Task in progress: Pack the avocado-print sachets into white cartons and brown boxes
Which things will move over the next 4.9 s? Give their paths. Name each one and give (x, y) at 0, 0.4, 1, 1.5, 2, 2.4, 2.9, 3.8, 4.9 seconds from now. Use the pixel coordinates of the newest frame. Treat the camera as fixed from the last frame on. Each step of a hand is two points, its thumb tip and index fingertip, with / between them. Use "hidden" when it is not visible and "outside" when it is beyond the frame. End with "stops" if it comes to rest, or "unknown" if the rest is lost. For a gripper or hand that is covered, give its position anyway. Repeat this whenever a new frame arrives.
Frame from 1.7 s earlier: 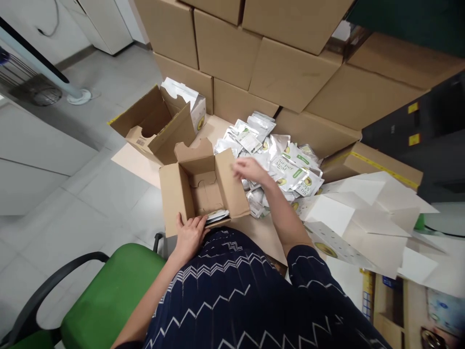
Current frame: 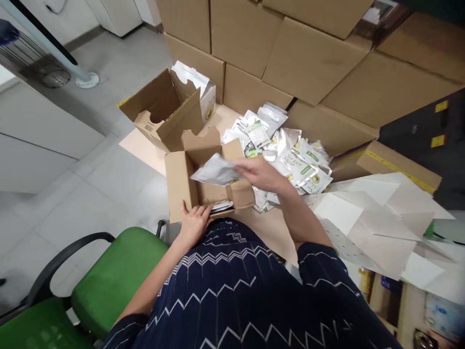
silver avocado-print sachet: (216, 172) (208, 200) (216, 198) (216, 198) (216, 198) (216, 198) hidden hidden hidden
silver avocado-print sachet: hidden hidden hidden (258, 172) (271, 146) (206, 179) (207, 196) (217, 192) (217, 192)
silver avocado-print sachet: hidden hidden hidden hidden hidden hidden hidden (256, 176) (208, 167)
left hand: (211, 217)/(213, 207) (211, 217)/(211, 205) (210, 216)/(211, 204) (209, 215)/(210, 206) (210, 216)/(211, 206) (211, 217)/(212, 206) (208, 209)/(209, 200) (205, 202)/(207, 191) (205, 202)/(207, 193)
right hand: (233, 169)/(225, 170) (211, 198)/(208, 200) (223, 168)/(217, 169) (267, 174)/(263, 170) (291, 147)/(284, 146) (215, 174)/(215, 176) (214, 196)/(216, 197) (264, 180)/(260, 171) (222, 161)/(217, 162)

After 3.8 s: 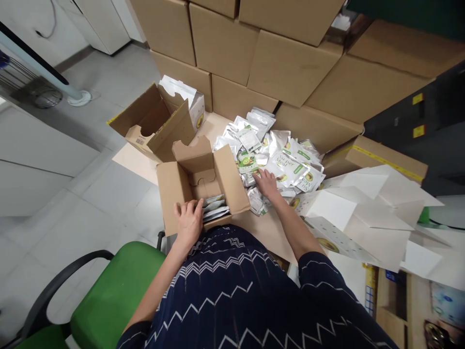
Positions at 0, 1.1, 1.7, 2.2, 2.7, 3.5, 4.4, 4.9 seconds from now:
silver avocado-print sachet: (251, 179) (200, 177) (210, 201) (213, 194) (213, 194) (213, 194) hidden hidden
silver avocado-print sachet: (286, 168) (286, 168) (286, 168) (286, 168) (285, 168) (263, 142) (203, 196) (213, 200)
right hand: (258, 183)/(254, 174) (213, 170)/(208, 171) (204, 199)/(206, 200) (228, 168)/(220, 170) (267, 184)/(262, 172) (291, 144)/(280, 142) (202, 195)/(201, 196) (202, 196)/(206, 199)

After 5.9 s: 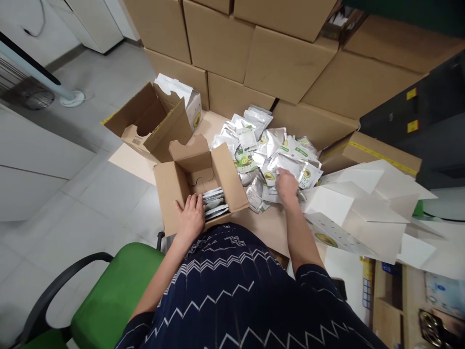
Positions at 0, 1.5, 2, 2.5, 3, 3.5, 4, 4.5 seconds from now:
silver avocado-print sachet: (283, 170) (213, 194) (212, 189) (212, 189) hidden hidden hidden hidden
silver avocado-print sachet: hidden hidden (255, 191) (254, 187) (262, 178) (234, 176) (199, 173) (203, 185)
right hand: (281, 175)/(278, 169) (204, 187)/(206, 188) (262, 163)/(259, 163) (248, 204)/(250, 191) (266, 181)/(263, 177) unknown

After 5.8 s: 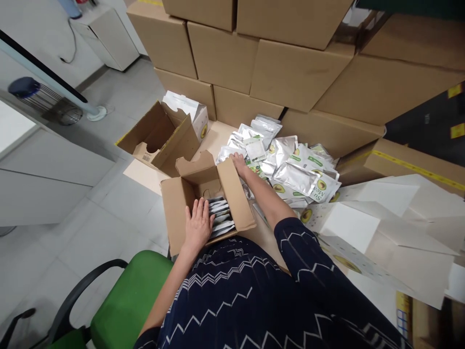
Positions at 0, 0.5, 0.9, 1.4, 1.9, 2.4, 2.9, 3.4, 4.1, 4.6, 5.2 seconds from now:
silver avocado-print sachet: (229, 154) (236, 153) (220, 146) (204, 195) (216, 200) (216, 194) hidden hidden hidden hidden hidden
silver avocado-print sachet: hidden hidden hidden (250, 173) (250, 173) (250, 173) (246, 175) (247, 171) (201, 184) (208, 196) (213, 192)
right hand: (229, 165)/(228, 164) (246, 156)/(243, 153) (240, 144)/(231, 144) (205, 189)/(203, 191) (207, 199)/(210, 199) (235, 149)/(234, 149) (241, 170)/(241, 171) (237, 170)/(240, 171) (210, 176)/(210, 181) (212, 194)/(208, 196) (204, 185)/(202, 184)

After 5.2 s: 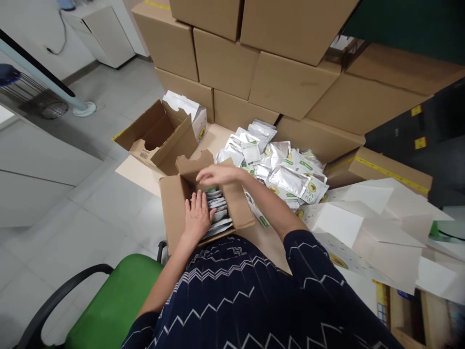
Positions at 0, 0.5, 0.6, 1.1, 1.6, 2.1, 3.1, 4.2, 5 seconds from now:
silver avocado-print sachet: (230, 156) (230, 156) (228, 153) (232, 151) (201, 178) (208, 192) (208, 189) hidden hidden
silver avocado-print sachet: hidden hidden hidden hidden hidden (230, 154) (230, 154) (200, 171) (207, 188)
right hand: (205, 183)/(202, 182) (230, 162)/(234, 151) (230, 162)/(235, 151) (238, 154)/(237, 153) (203, 171)/(203, 175) (203, 191)/(200, 192) (232, 164)/(238, 154) (208, 168)/(204, 169) (206, 187)/(207, 186)

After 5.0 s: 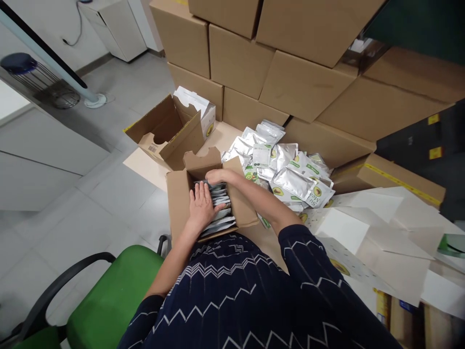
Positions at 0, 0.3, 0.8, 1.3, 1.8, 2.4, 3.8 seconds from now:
silver avocado-print sachet: hidden hidden (239, 153) (240, 151) (246, 135) (206, 179) (211, 182)
right hand: (211, 184)/(212, 183) (210, 185)/(211, 184) (237, 139)/(237, 140) (238, 165)/(244, 155) (255, 131)/(257, 132) (205, 176)/(203, 176) (233, 157)/(243, 146)

